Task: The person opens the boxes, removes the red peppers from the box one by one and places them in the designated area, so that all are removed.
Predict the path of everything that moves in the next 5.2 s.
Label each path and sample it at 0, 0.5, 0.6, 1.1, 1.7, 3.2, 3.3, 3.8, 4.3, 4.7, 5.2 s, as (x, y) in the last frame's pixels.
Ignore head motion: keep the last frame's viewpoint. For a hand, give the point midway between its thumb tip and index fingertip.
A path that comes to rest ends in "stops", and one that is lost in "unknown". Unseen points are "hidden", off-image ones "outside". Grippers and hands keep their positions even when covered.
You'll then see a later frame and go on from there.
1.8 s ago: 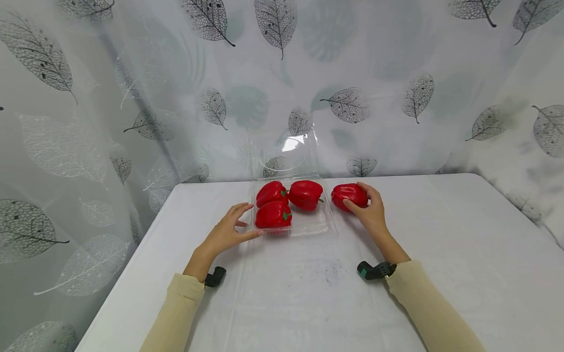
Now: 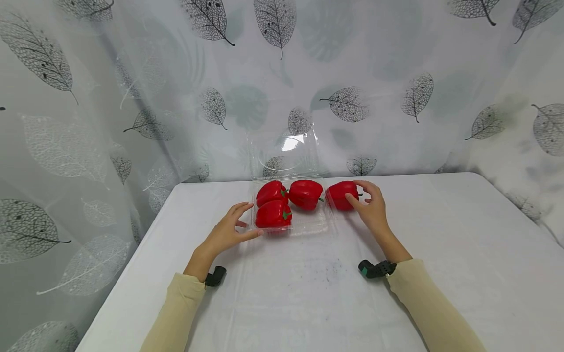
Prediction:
right hand: (354, 188) (353, 184) (352, 184) (345, 184) (336, 187) (309, 206) (307, 206) (294, 210) (286, 211) (282, 212) (278, 213)

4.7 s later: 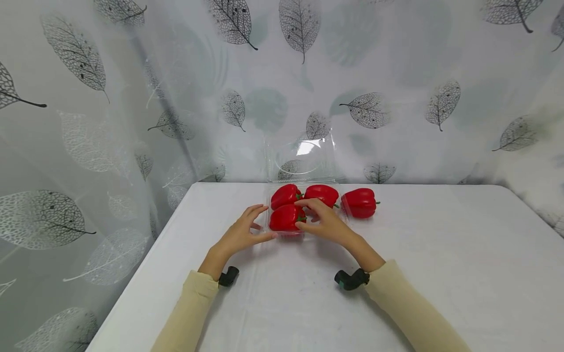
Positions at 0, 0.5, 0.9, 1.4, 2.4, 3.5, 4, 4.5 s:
right hand: (298, 216) (294, 217) (294, 217) (295, 217) (296, 215) (303, 210) stops

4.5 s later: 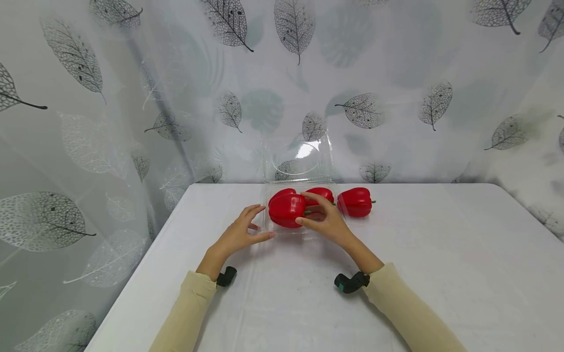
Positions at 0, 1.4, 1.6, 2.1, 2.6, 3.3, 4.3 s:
red bell pepper: (287, 211) (302, 214) (304, 215) (310, 215) (318, 213) (323, 207) (343, 203)
right hand: (303, 207) (319, 212) (322, 212) (328, 212) (335, 210) (343, 206) (362, 200)

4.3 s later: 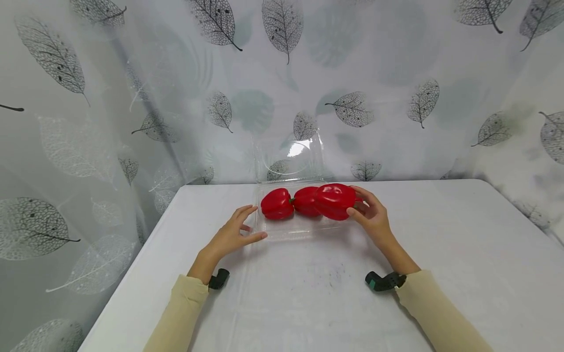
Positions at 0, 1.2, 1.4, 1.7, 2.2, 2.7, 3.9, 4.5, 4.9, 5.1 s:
red bell pepper: (335, 201) (352, 207) (356, 207) (359, 209) (364, 211) (364, 214) (358, 221) stops
right hand: (353, 198) (369, 199) (373, 199) (376, 200) (380, 203) (378, 207) (374, 212) stops

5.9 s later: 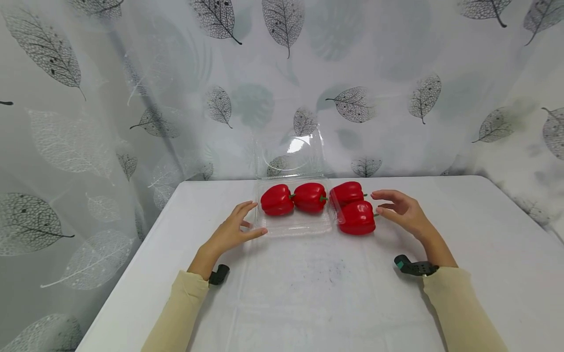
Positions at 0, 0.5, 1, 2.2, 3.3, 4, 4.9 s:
right hand: (378, 202) (377, 200) (373, 202) (363, 197) (343, 201) (330, 204) (322, 195)

